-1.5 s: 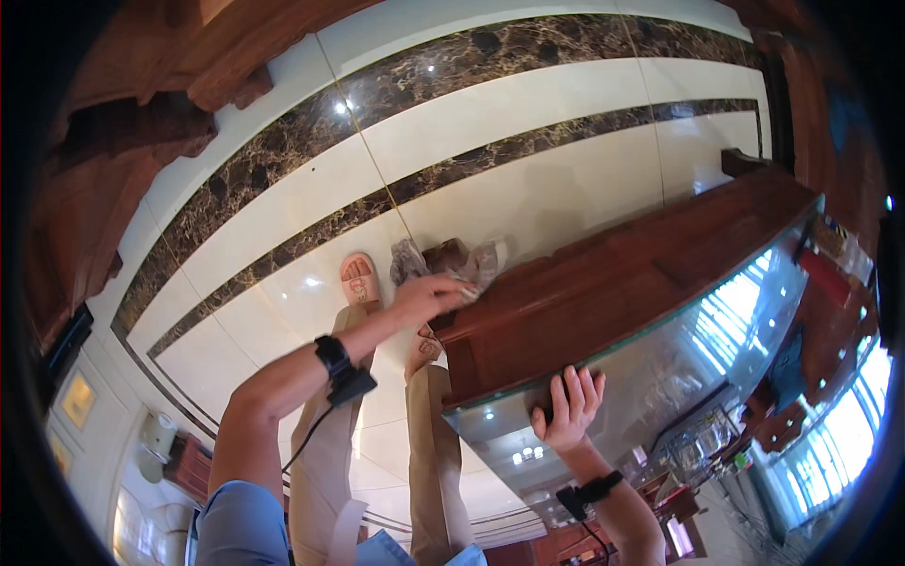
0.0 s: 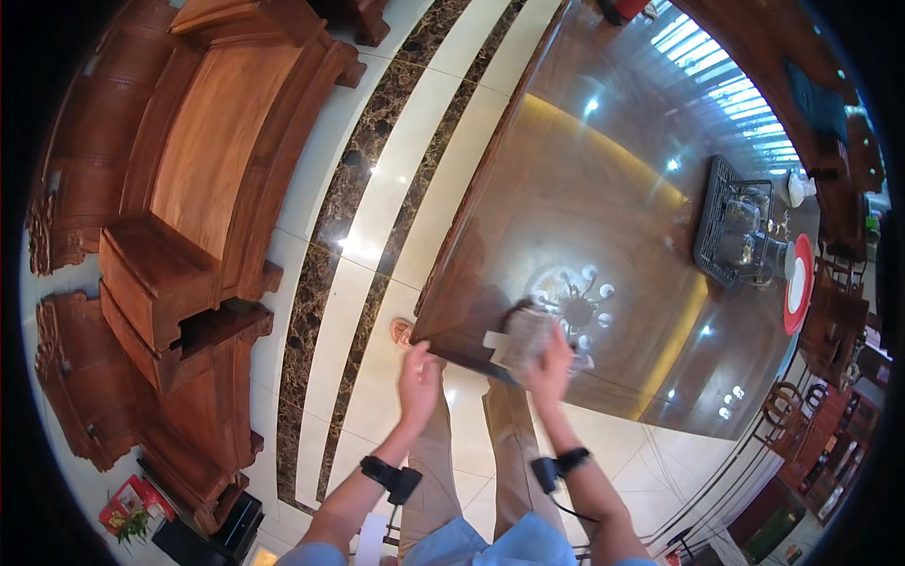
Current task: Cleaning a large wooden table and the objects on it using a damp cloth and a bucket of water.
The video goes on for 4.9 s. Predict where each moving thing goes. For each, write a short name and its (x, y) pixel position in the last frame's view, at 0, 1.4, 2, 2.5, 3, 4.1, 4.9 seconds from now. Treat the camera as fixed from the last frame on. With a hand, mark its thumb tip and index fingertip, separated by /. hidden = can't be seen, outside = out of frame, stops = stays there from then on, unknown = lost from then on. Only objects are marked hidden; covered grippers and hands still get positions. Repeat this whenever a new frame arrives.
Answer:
grey cleaning cloth: (523, 340) (646, 249) (529, 163) (505, 181) (367, 316) (461, 246) (469, 276)
left hand: (434, 363)/(428, 342) (455, 225)/(430, 213) (464, 240)/(446, 221) (480, 247)/(461, 227) (364, 297)/(377, 306) (463, 264)/(448, 243) (460, 286)/(461, 282)
right hand: (531, 351)/(536, 332) (646, 266)/(667, 261) (566, 174)/(556, 153) (513, 233)/(521, 204) (375, 304)/(381, 287) (556, 147)/(561, 124) (570, 145)/(579, 126)

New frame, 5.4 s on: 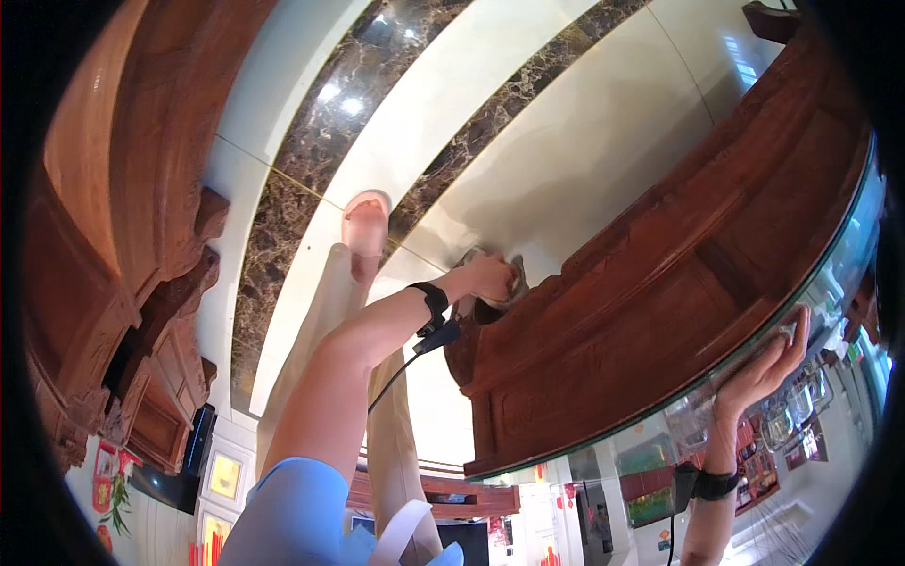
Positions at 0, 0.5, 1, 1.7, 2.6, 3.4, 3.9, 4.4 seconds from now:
grey cleaning cloth: (506, 280) (520, 275) (443, 260) (458, 340) (615, 240) (628, 201) outside hidden
left hand: (504, 293)/(501, 287) (499, 294)/(502, 292) (453, 280)/(448, 269) (473, 339)/(486, 337) (614, 242)/(616, 240) (658, 171)/(624, 178) outside unknown
right hand: (785, 335)/(805, 309) (785, 331)/(803, 303) (788, 332)/(806, 303) (786, 329)/(808, 306) (737, 319)/(765, 297) (786, 258)/(811, 259) unknown

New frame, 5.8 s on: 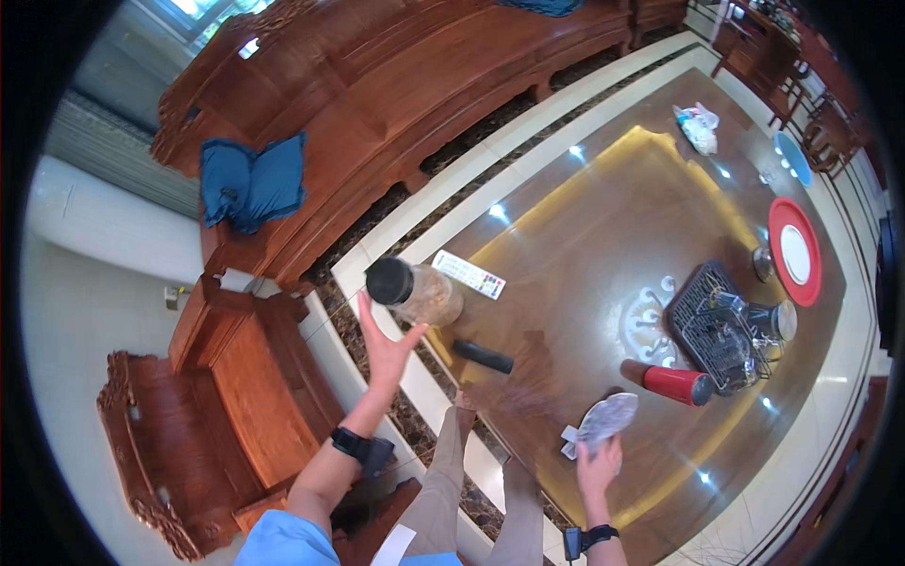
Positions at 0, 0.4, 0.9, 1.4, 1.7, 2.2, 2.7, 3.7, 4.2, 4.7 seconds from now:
grey cleaning cloth: (602, 422) (591, 425) (589, 426) (588, 428) (585, 426) (569, 409) (562, 262) (529, 233) (597, 438) (585, 429)
clear snack jar with black lid: (417, 291) (420, 286) (609, 289) (691, 303) (700, 297) (683, 306) stops
white remote control: (470, 275) (470, 275) (470, 275) (470, 275) (470, 275) (469, 280) (468, 277) (465, 281) (496, 277) (596, 278)
left hand: (424, 322)/(359, 289) (427, 292)/(408, 269) (629, 315)/(618, 270) (697, 322)/(692, 276) (694, 330)/(695, 258) (456, 292)/(463, 257) (467, 295)/(451, 273) (467, 298)/(452, 276) (491, 291)/(479, 269) (582, 283)/(598, 254)
right hand: (589, 441)/(601, 431) (578, 445)/(586, 430) (576, 442)/(583, 431) (574, 445)/(582, 430) (569, 443)/(583, 428) (562, 422)/(569, 405) (541, 271)/(541, 249) (522, 246)/(518, 230) (580, 448)/(593, 431) (573, 439)/(587, 424)

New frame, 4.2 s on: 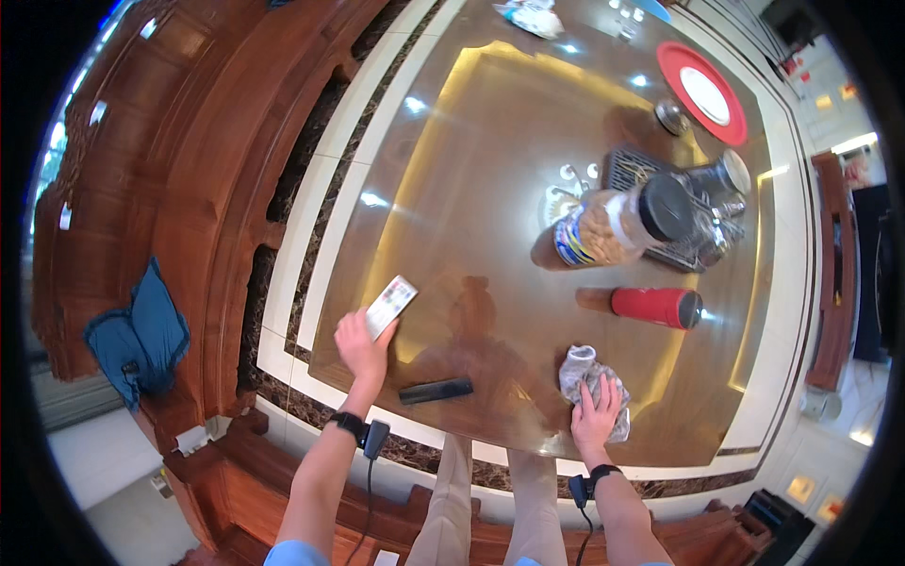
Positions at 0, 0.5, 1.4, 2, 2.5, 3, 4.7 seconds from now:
grey cleaning cloth: (591, 385) (574, 385) (603, 409) (334, 357) (357, 298) (320, 350) (563, 425)
white remote control: (387, 307) (492, 242) (482, 239) stops
black remote control: (436, 391) (436, 391) (393, 449) (301, 465) (289, 461) (287, 420) (486, 287)
left hand: (393, 319)/(366, 305) (482, 253)/(482, 213) (396, 453)/(382, 444) (314, 472)/(308, 472) (300, 469)/(295, 469) (297, 430)/(293, 426) (459, 285)/(469, 260)
right hand: (580, 403)/(582, 382) (568, 400)/(572, 380) (598, 436)/(606, 417) (321, 353)/(318, 340) (339, 309)/(334, 297) (327, 331)/(321, 318) (577, 438)/(580, 423)

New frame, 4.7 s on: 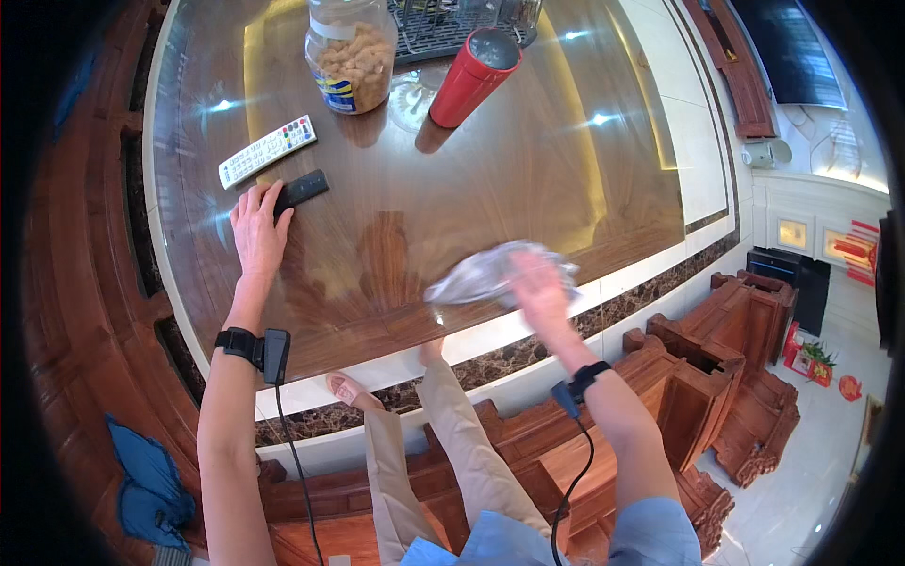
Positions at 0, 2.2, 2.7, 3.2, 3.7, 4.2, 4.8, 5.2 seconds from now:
grey cleaning cloth: (498, 276) (332, 421) (272, 365) (344, 323) (251, 355) (313, 330) (267, 291) (287, 294)
left hand: (285, 210)/(277, 181) (339, 417)/(339, 403) (273, 368)/(269, 365) (354, 312)/(339, 322) (263, 343)/(267, 349) (310, 316)/(309, 320) (271, 309)/(278, 302) (282, 281)/(288, 277)
right hand: (523, 281)/(513, 264) (328, 428)/(319, 418) (265, 335)/(242, 320) (261, 334)/(238, 317) (264, 333)/(241, 315) (274, 330)/(249, 311) (284, 324)/(256, 305) (284, 329)/(255, 313)

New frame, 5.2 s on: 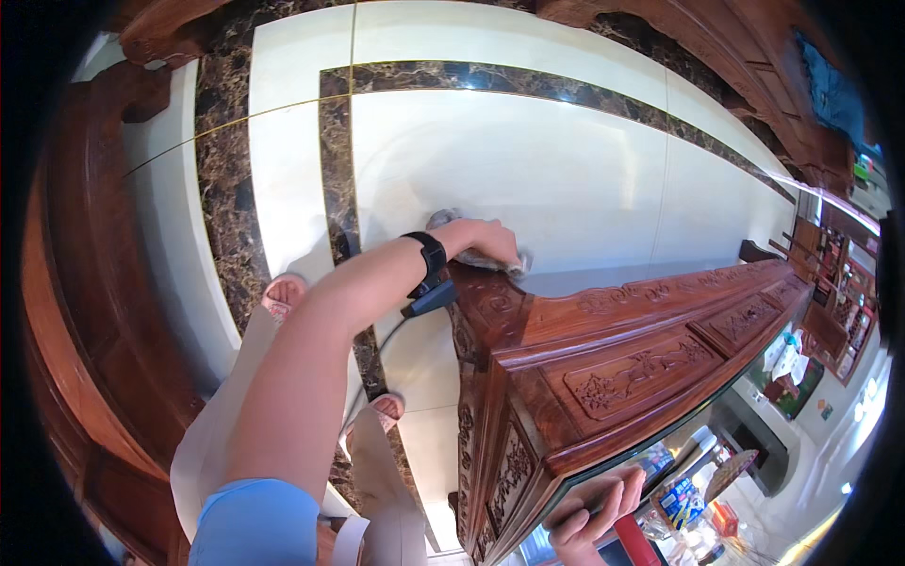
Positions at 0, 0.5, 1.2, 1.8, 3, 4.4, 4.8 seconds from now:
grey cleaning cloth: (478, 248) (482, 249) (443, 312) (397, 334) (473, 269) (645, 327) (570, 316)
left hand: (512, 267)/(504, 261) (496, 253)/(490, 254) (475, 293)/(501, 284) (387, 325)/(410, 326) (482, 299)/(475, 291) (635, 356)/(628, 331) (582, 342)/(584, 303)
right hand: (585, 508)/(624, 479) (589, 505)/(628, 473) (602, 511)/(645, 472) (564, 483)/(596, 449) (528, 524)/(540, 514) (517, 494)/(533, 471) (695, 419)/(715, 398)

